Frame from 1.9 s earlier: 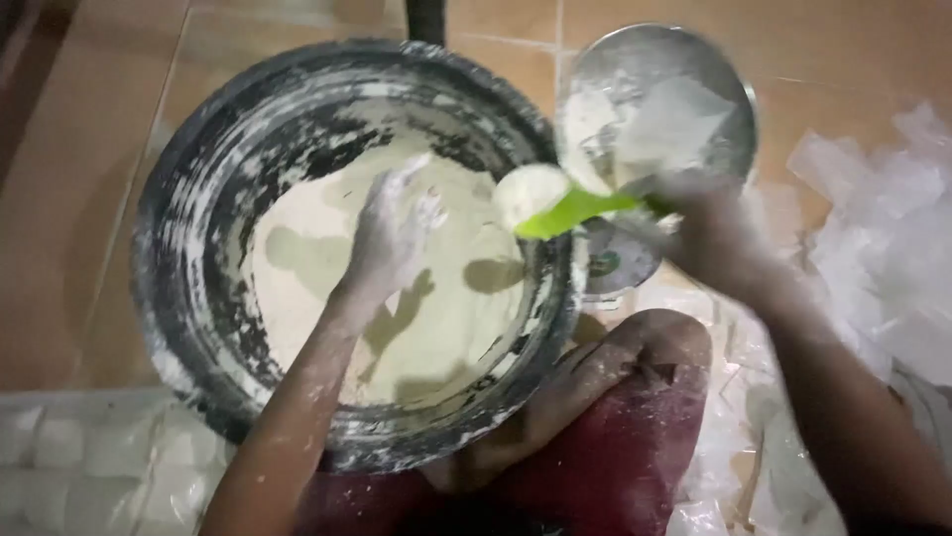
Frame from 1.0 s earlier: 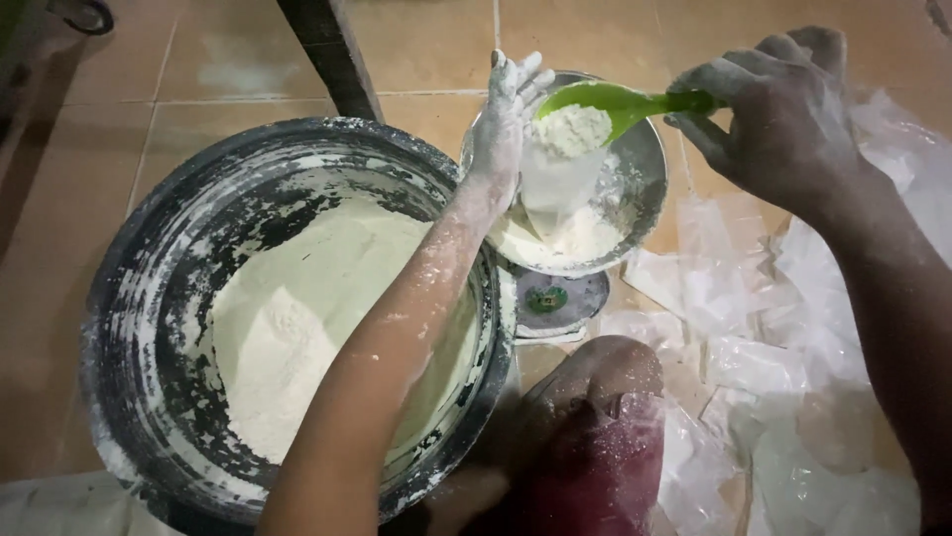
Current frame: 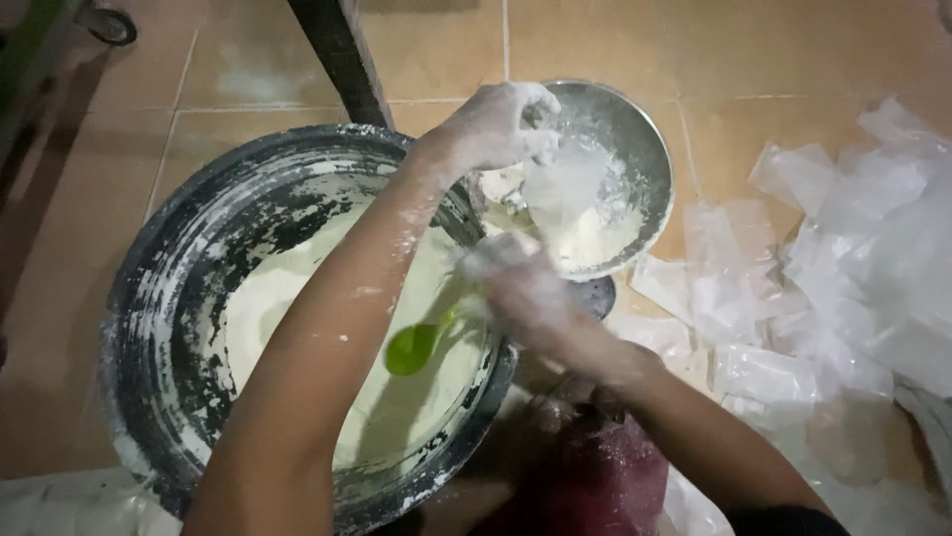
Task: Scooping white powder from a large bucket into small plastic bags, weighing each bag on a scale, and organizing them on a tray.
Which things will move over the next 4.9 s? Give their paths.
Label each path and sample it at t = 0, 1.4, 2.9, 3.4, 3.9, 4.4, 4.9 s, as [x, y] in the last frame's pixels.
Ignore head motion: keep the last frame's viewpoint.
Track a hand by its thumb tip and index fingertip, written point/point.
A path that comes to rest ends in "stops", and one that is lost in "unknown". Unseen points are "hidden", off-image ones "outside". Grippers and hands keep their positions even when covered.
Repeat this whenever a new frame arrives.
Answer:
green plastic scoop: [427, 335] hidden hidden [430, 365] stops
small clear plastic bag: [562, 182] [349, 284] outside hidden hidden hidden hidden
left hand: [543, 143]/[549, 110] [368, 295]/[392, 271] outside outside outside [689, 514]/[714, 490] [683, 511]/[708, 463]
right hand: [454, 312]/[447, 245] [411, 258]/[417, 254] outside outside outside [712, 427]/[723, 425] [634, 405]/[640, 392]

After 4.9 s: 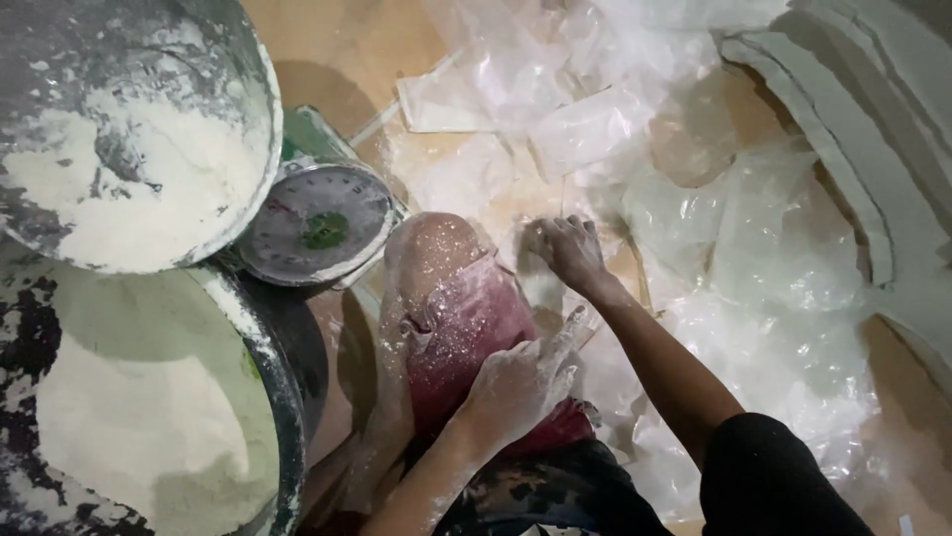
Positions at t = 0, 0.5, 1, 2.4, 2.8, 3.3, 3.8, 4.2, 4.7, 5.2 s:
green plastic scoop: [282, 336] [282, 336] [282, 336] [282, 336] [282, 336] [319, 313] [331, 318] [259, 361] [279, 379] [247, 403]
small clear plastic bag: hidden [559, 276] [446, 385] [194, 442] [183, 433] [121, 445] [138, 450] [198, 392] [252, 385] [265, 380]
left hand: [571, 370]/[581, 313] [483, 330]/[480, 291] [397, 374]/[415, 361] [160, 487]/[157, 480] [128, 461]/[142, 452] [99, 457]/[117, 450] [114, 454]/[119, 445] [182, 403]/[186, 388] [202, 377]/[219, 375] [221, 378]/[239, 384]
right hand: [532, 245]/[535, 227] [570, 279]/[578, 254] [490, 364]/[505, 327] [215, 410]/[241, 391] [218, 405]/[222, 393] [319, 290]/[313, 273] [306, 281]/[308, 269] [277, 342]/[292, 332] [305, 362]/[310, 350] [286, 383]/[286, 367]

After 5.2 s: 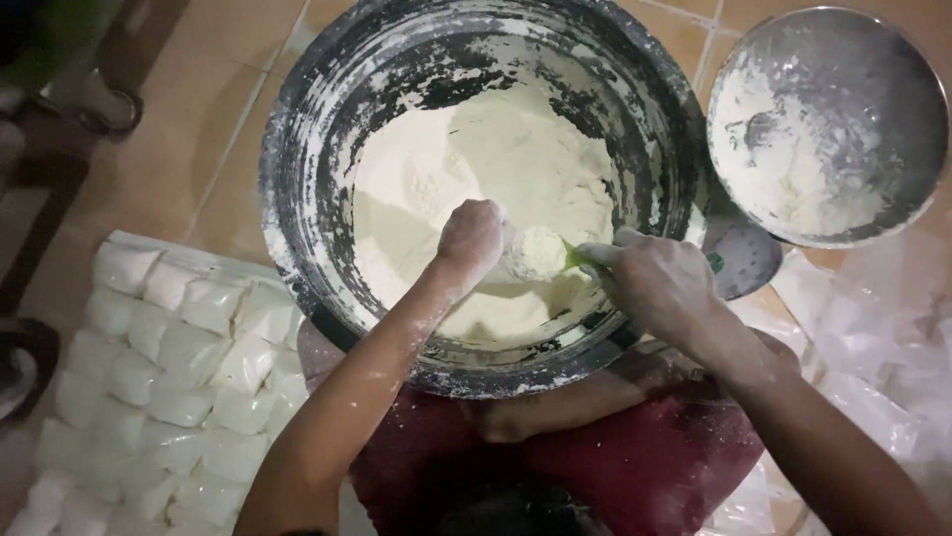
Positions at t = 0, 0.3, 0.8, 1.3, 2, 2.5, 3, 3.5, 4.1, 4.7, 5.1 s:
green plastic scoop: [568, 256] [521, 266] [524, 272] [527, 276] [539, 259] [493, 258] [528, 254] [520, 262] [545, 244] stops
small clear plastic bag: [509, 250] [510, 251] [488, 235] [470, 222] [480, 253] [485, 248] [484, 227] [489, 228] [547, 190] [857, 77] [835, 102]
left hand: [493, 218]/[490, 233] [503, 240]/[501, 258] [482, 218]/[489, 242] [449, 226]/[458, 233] [458, 240]/[461, 250] [464, 239]/[472, 247] [475, 220]/[472, 247] [462, 215]/[474, 225] [531, 128]/[517, 155] outside [863, 35]/[860, 20]
right hand: [599, 272]/[593, 263] [556, 256]/[565, 270] [525, 232]/[529, 236] [559, 277]/[551, 259] [559, 278]/[566, 264] [514, 244]/[524, 258] [536, 221]/[544, 241] [515, 246]/[522, 248] [603, 190]/[607, 215] outside [950, 96]/outside

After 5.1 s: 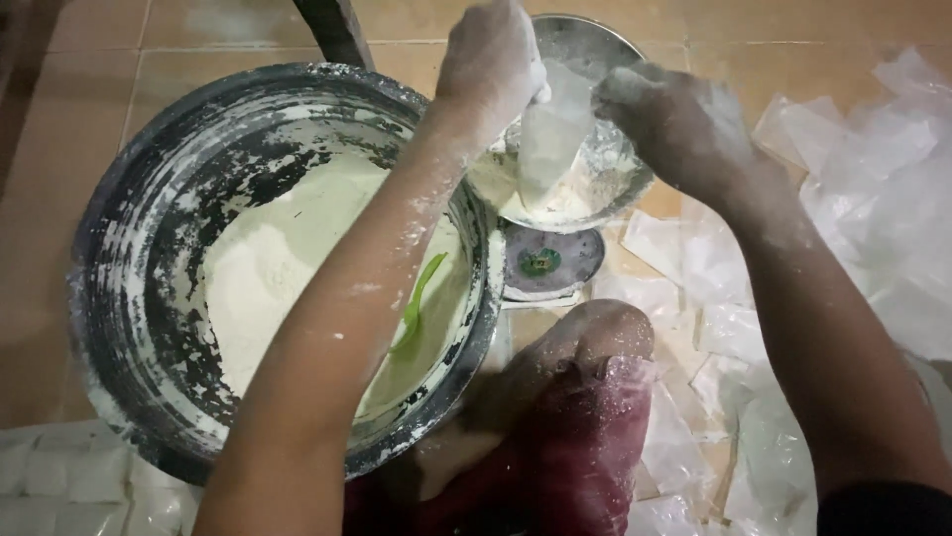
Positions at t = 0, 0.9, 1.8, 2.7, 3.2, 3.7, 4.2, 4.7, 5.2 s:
green plastic scoop: [414, 308] [414, 308] [419, 336] [657, 53] [663, 49] [437, 280] [428, 327] stops
small clear plastic bag: [553, 131] [591, 130] [591, 130] [591, 130] [591, 130] [591, 130] [568, 153] [550, 116] [332, 218]
left hand: [540, 82]/[531, 73] [330, 242]/[329, 233] [313, 326]/[307, 305] [533, 25]/outside [601, 0]/outside [557, 32]/[565, 13] [566, 109]/[576, 65] [523, 81]/[529, 91] [341, 284]/[350, 267]
right hand: [607, 111]/[609, 104] [464, 271]/[463, 267] [428, 314]/[432, 312] [718, 73]/[728, 47] [720, 46]/[740, 44] [486, 267]/[497, 265] [585, 150]/[604, 102] [596, 119]/[612, 123] [383, 203]/[381, 197]

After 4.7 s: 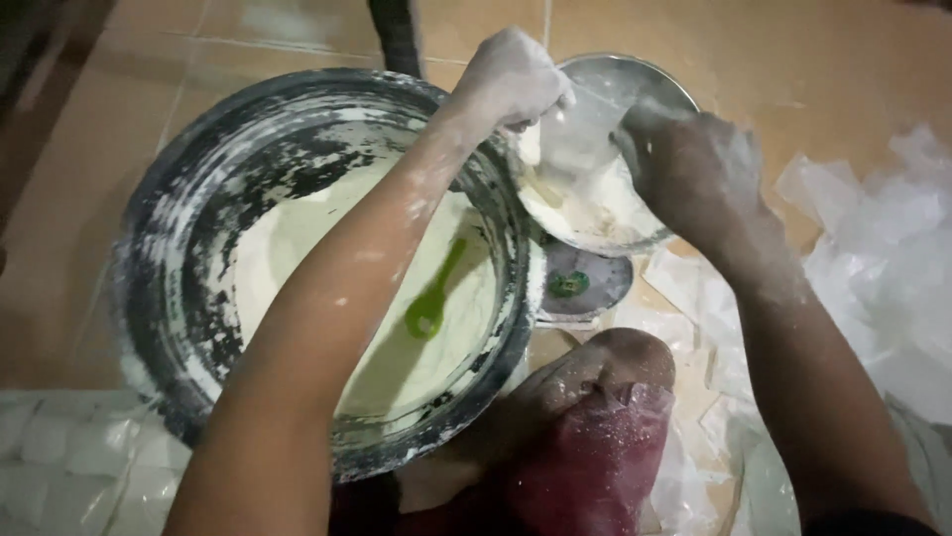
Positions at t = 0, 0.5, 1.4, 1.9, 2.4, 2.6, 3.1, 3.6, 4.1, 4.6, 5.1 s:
small clear plastic bag: [580, 131] [358, 212] outside outside [242, 531] hidden hidden hidden hidden hidden hidden
small clear plastic bag: hidden hidden hidden hidden hidden hidden hidden [696, 443] [708, 462] [685, 449] [502, 404]
left hand: [557, 94]/[563, 105] [361, 274]/[371, 259] outside/[228, 524] outside outside/[222, 528] outside/[285, 521] [361, 490]/[356, 483] [747, 483]/[746, 455] [736, 452]/[744, 403] [689, 428]/[688, 413] [490, 443]/[473, 424]
right hand: [625, 138]/[642, 143] [405, 203]/[405, 197] outside outside outside outside [535, 535]/[529, 522] [706, 464]/[726, 445] [746, 477]/[745, 474] [751, 440]/[742, 444] [520, 422]/[540, 397]

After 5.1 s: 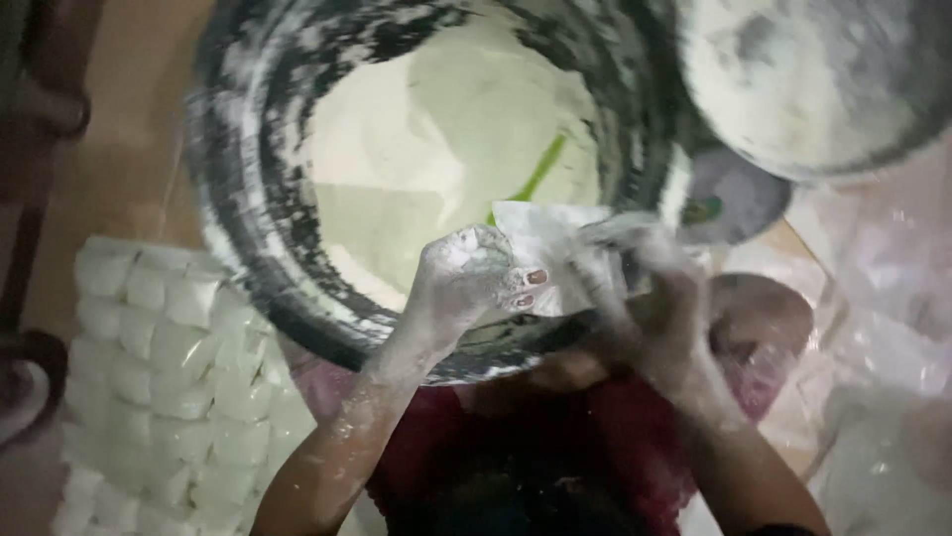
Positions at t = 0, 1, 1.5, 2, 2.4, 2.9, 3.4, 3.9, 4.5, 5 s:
green plastic scoop: [524, 194] [524, 194] [524, 194] [507, 218] [468, 109] [443, 178] [524, 179] [473, 199] [511, 176] [536, 160]
small clear plastic bag: [547, 256] [423, 238] [440, 229] [364, 162] [307, 131] [380, 160] [451, 194] [445, 207] [463, 202] [442, 183]
left hand: [540, 280]/[521, 261] [350, 260]/[348, 268] [392, 222]/[389, 221] [317, 149]/[313, 151] [255, 124]/[247, 134] [334, 149]/[325, 144] [428, 192]/[428, 190] [433, 191]/[437, 182] [453, 203]/[454, 181] [404, 164]/[405, 164]
right hand: [579, 262]/[611, 237] [425, 246]/[457, 246] [452, 231]/[465, 220] [519, 180]/[520, 181] [510, 97]/[524, 106] [457, 189]/[472, 176] [558, 203]/[590, 197] [499, 207]/[513, 202] [477, 183]/[489, 207] [560, 151]/[578, 161]

